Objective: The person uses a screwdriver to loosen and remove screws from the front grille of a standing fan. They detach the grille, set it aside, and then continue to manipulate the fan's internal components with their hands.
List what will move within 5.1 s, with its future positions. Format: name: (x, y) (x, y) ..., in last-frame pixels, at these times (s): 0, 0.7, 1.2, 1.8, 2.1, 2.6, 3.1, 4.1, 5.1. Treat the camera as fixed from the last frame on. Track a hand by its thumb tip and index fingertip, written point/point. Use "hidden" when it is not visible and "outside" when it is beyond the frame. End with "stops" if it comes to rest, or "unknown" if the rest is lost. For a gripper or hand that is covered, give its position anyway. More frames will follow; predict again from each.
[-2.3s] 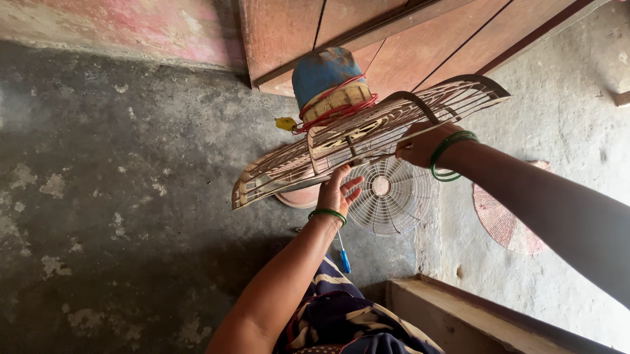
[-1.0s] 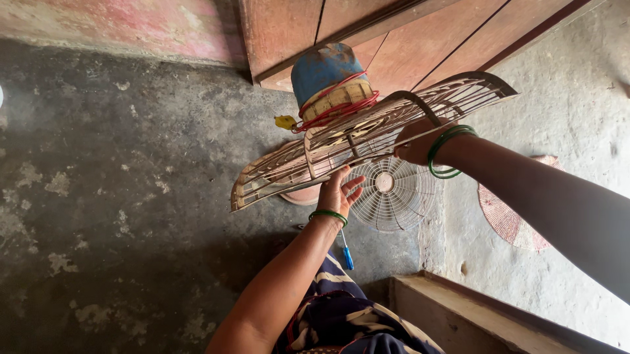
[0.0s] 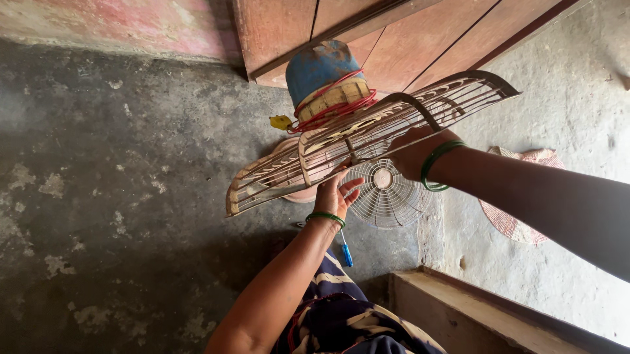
metal fan blades: (354, 163) (351, 164) (355, 162) (356, 163) (354, 164) (356, 162) (356, 163) (355, 162) (341, 154)
left hand: (342, 171)/(347, 166) (341, 169)/(345, 167) (343, 167)/(347, 166) (345, 171)/(350, 164) (343, 171)/(349, 162) (344, 170)/(352, 163) (343, 172)/(349, 170) (340, 170)/(348, 165) (327, 157)/(330, 154)
right hand: (400, 160)/(406, 161) (403, 166)/(406, 168) (399, 157)/(398, 165) (402, 158)/(397, 160) (395, 163)/(402, 163) (396, 155)/(397, 169) (398, 160)/(404, 164) (403, 154)/(403, 155) (394, 168)/(392, 165)

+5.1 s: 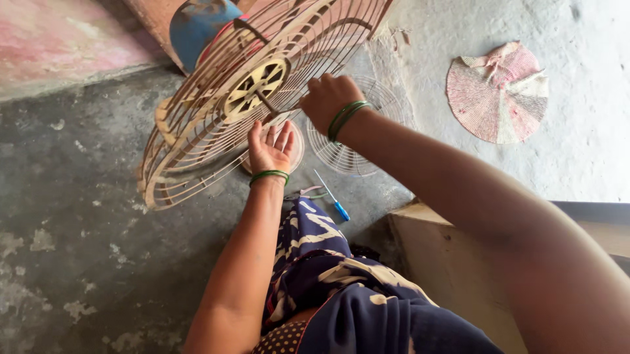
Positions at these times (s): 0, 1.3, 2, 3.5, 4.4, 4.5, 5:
green-handled screwdriver: (296, 108) (275, 101) (271, 97) (273, 95) (280, 93) (280, 95) (314, 131)
left hand: (255, 123)/(266, 120) (259, 121)/(269, 123) (260, 121)/(273, 121) (261, 121)/(271, 122) (270, 126)/(258, 123) (267, 119)/(262, 118) (269, 113)/(274, 107)
right hand: (314, 111)/(314, 108) (276, 111)/(288, 105) (285, 105)/(286, 104) (284, 102)/(285, 99) (281, 112)/(288, 105) (279, 115)/(286, 111) (302, 126)/(311, 129)

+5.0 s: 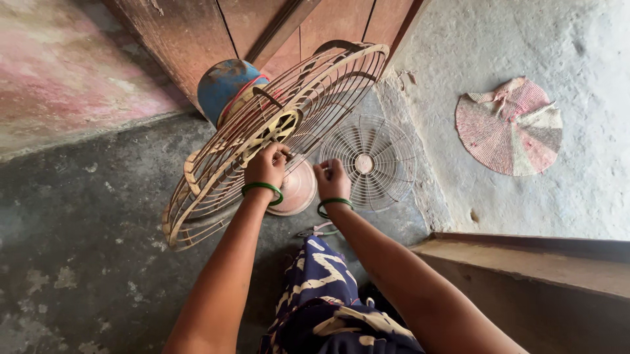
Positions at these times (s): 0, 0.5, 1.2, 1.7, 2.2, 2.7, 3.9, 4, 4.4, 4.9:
green-handled screwdriver: (326, 169) (324, 159) (326, 158) (328, 158) stops
right hand: (314, 165)/(323, 167) (312, 146)/(304, 153) stops

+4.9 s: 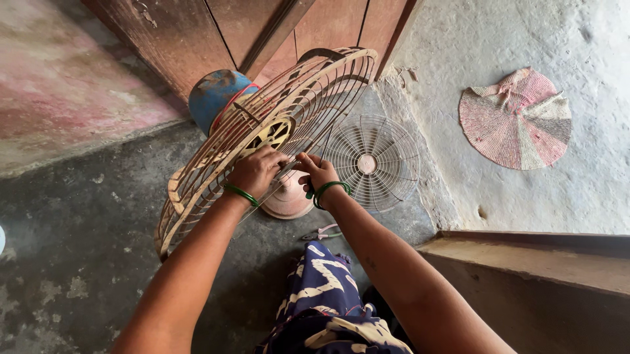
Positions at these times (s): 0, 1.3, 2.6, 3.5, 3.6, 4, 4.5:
green-handled screwdriver: (320, 163) hidden outside outside outside outside outside
metal fan blades: (290, 163) (319, 142) stops
left hand: (278, 168)/(284, 160) (245, 283)/(237, 263) outside unknown
right hand: (301, 153)/(296, 159) (335, 145)/(334, 142) outside outside outside outside outside

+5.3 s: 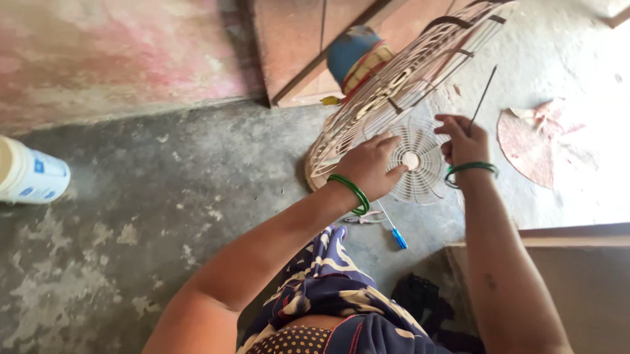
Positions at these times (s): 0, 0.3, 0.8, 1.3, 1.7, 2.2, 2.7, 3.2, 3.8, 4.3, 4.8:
green-handled screwdriver: (472, 120) (427, 139) (408, 132) (413, 130) (413, 129) (412, 127) (410, 127) stops
metal fan blades: (401, 113) (396, 115) (391, 120) (392, 120) (391, 120) (390, 121) (387, 122) stops
left hand: (404, 168)/(396, 136) (391, 131)/(393, 121) (381, 126)/(391, 116) (385, 122)/(386, 118) (384, 119)/(387, 117) (380, 120)/(385, 115) (379, 122)/(382, 119) (383, 117)/(378, 116) (380, 121)/(371, 123) stops
right hand: (448, 121)/(439, 120) (427, 125)/(419, 130) (409, 113)/(398, 117) (405, 115)/(393, 118) (403, 115)/(392, 119) stops

